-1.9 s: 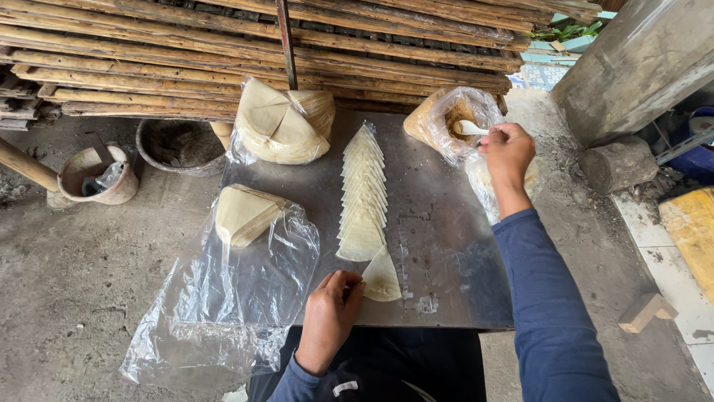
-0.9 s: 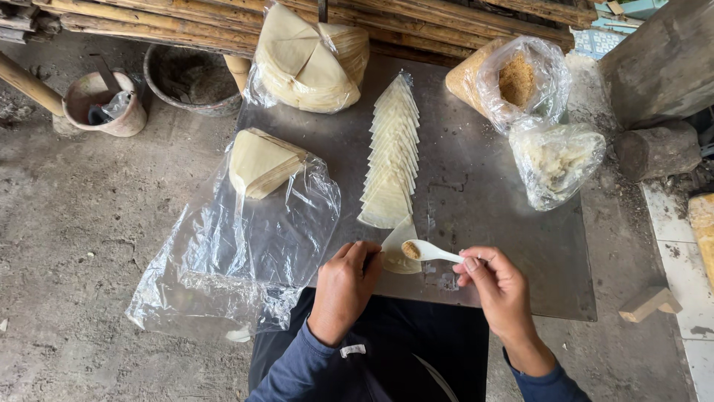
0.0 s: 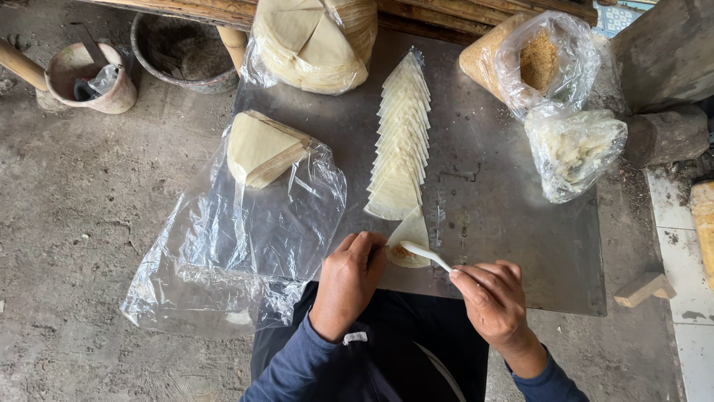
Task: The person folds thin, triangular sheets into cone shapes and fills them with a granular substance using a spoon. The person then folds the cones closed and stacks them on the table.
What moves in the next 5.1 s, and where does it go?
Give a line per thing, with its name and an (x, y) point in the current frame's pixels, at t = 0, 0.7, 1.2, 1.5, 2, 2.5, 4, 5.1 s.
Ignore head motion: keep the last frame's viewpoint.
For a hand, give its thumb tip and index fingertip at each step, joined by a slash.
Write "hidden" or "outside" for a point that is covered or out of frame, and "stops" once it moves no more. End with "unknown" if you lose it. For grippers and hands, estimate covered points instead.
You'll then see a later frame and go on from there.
white plastic spoon: (425, 254) (553, 84) (531, 86) stops
left hand: (381, 250)/(382, 241) (386, 249)/(383, 242) (384, 252)/(386, 240) (390, 264)/(387, 241) (387, 261)/(384, 248) (393, 264)/(390, 248) (391, 268)/(398, 252) (393, 260)/(395, 248)
right hand: (452, 280)/(453, 274) (567, 109)/(565, 96) (431, 278)/(433, 257) (426, 274)/(422, 259) (426, 280)/(429, 263) (420, 273)/(422, 265) (408, 270)/(411, 254) (400, 278)/(406, 252)

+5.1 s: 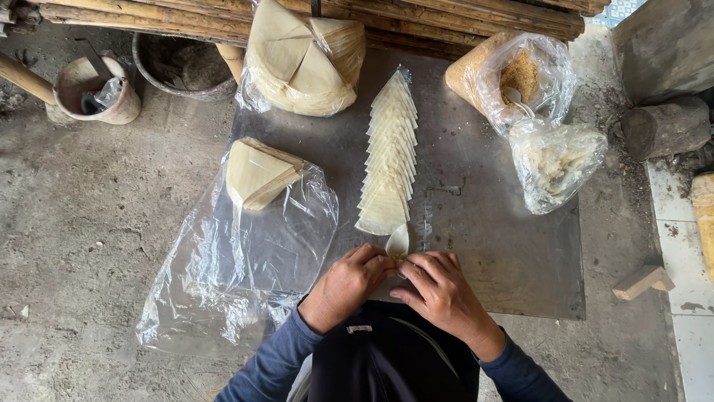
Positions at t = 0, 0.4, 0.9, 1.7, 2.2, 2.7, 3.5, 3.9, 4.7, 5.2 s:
left hand: (388, 275)/(390, 263) (394, 273)/(393, 260) (392, 260)/(394, 251) (390, 263)/(392, 253) (391, 256)/(389, 249) (394, 251)/(391, 244) (386, 244)/(385, 237) (390, 248)/(390, 235) (386, 250)/(393, 227) (377, 242)/(381, 222)
right hand: (395, 292)/(401, 267) (407, 271)/(402, 257) (411, 263)/(408, 250) (404, 269)/(403, 258) (399, 267)/(400, 256) (400, 262)/(404, 252) (403, 254)/(405, 241) (408, 249)/(407, 235) (396, 266)/(409, 231) (403, 253)/(406, 238)

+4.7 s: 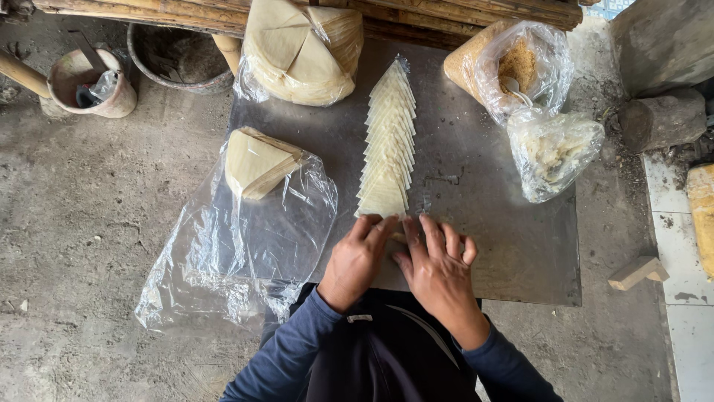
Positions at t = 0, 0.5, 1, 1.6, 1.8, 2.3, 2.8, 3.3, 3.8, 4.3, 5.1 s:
white plastic spoon: (515, 90) (515, 90) (515, 90) (515, 90) (515, 90) (515, 90) (515, 90) (515, 90) (515, 90) (513, 94) (530, 86)
thin triangular pastry sheet: (398, 237) (399, 234) (423, 313) hidden hidden hidden hidden hidden hidden hidden hidden
thin triangular pastry sheet: (382, 199) (382, 199) (382, 199) (382, 199) (382, 199) (382, 199) (408, 180) (412, 204) (401, 235) stops
left hand: (387, 240)/(394, 216) (377, 231)/(381, 212) (359, 223)/(353, 207) (365, 229)/(357, 220) (364, 228)/(357, 217) (367, 217)/(360, 213) (374, 222)/(371, 210) (377, 236)/(374, 218) (386, 246)/(375, 228) stops
right hand: (396, 256)/(409, 221) (403, 244)/(406, 228) (433, 317)/(428, 301) (403, 264)/(397, 260) (397, 300)/(390, 298) (385, 251)/(392, 227) (422, 178)/(421, 175) (418, 229)/(411, 217) (442, 224)/(446, 205) (516, 101)/(523, 94) (556, 98)/(551, 93)

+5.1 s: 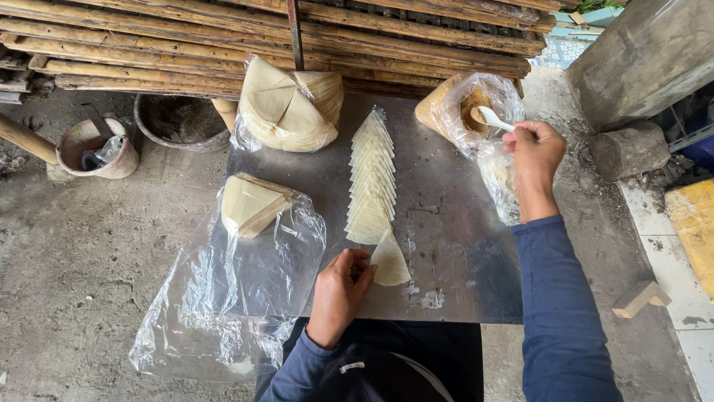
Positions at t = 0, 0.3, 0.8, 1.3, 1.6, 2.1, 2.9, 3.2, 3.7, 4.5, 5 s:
white plastic spoon: (494, 119) (500, 137) (413, 255) (404, 261) (401, 263) (461, 209) (481, 125) stops
left hand: (375, 268)/(366, 256) (371, 269)/(362, 258) (370, 271)/(363, 259) (370, 269)/(364, 259) (372, 269)/(366, 257) (372, 270)/(368, 257) (380, 270)/(377, 260) (381, 269)/(376, 257) (381, 273)/(379, 263) (381, 274)/(381, 263) (385, 276)/(385, 261)
right hand: (519, 128)/(514, 124) (530, 153)/(527, 147) (446, 261)/(441, 257) (436, 272)/(432, 266) (430, 276)/(426, 271) (499, 231)/(499, 223) (430, 255)/(428, 239) (413, 275)/(410, 264) (415, 266)/(409, 256) (410, 270)/(408, 262) (401, 268)/(401, 253)

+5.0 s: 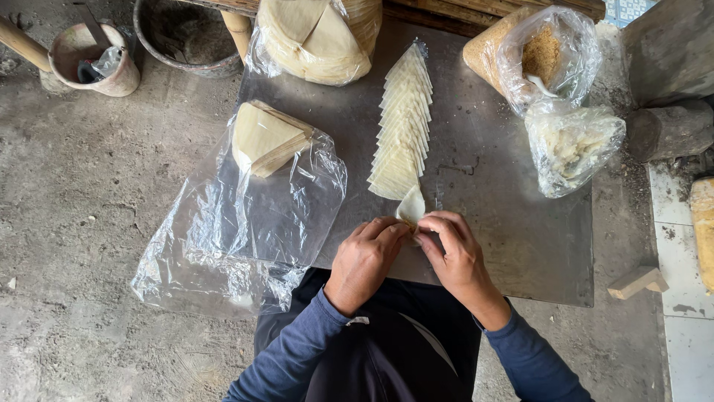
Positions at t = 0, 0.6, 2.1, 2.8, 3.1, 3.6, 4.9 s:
left hand: (403, 242)/(405, 227) (402, 246)/(403, 227) (406, 228)/(408, 220) (405, 237)/(404, 223) (400, 230)/(399, 222) (403, 229)/(399, 221) (401, 223)/(395, 215)
right hand: (420, 236)/(424, 220) (417, 253)/(413, 233) (425, 228)/(421, 219) (414, 237)/(411, 227) (413, 235)/(415, 221) (411, 236)/(413, 228) (410, 231)/(410, 218)

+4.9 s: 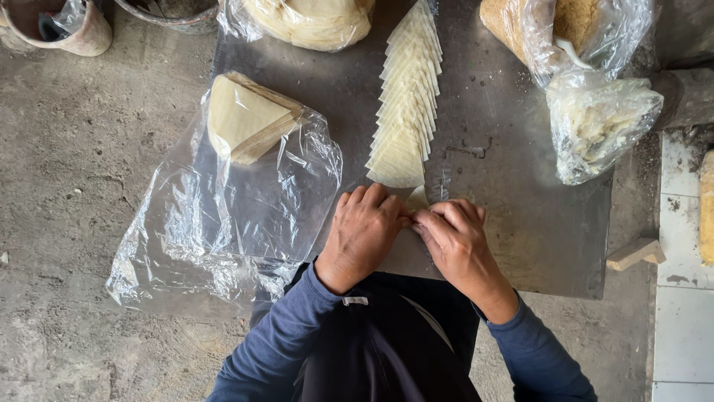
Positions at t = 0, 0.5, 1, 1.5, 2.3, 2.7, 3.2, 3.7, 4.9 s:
thin triangular pastry sheet: (415, 207) (414, 206) (416, 203) (414, 200) (412, 225) (419, 215) (422, 228) (400, 278) hidden
left hand: (405, 222)/(398, 212) (405, 213)/(398, 208) (404, 213)/(402, 206) (405, 209)/(403, 200) (395, 235)/(409, 207) (400, 225)/(407, 204) (409, 233)/(411, 210) (367, 210)/(364, 190) (374, 182)/(367, 177)
right hand: (414, 229)/(414, 216) (417, 225)/(417, 214) (419, 220)/(420, 208) (417, 212)/(417, 200) (410, 243)/(424, 210) (413, 234)/(426, 190) (426, 236)/(429, 221) (411, 288)/(411, 284) (394, 186)/(393, 173)

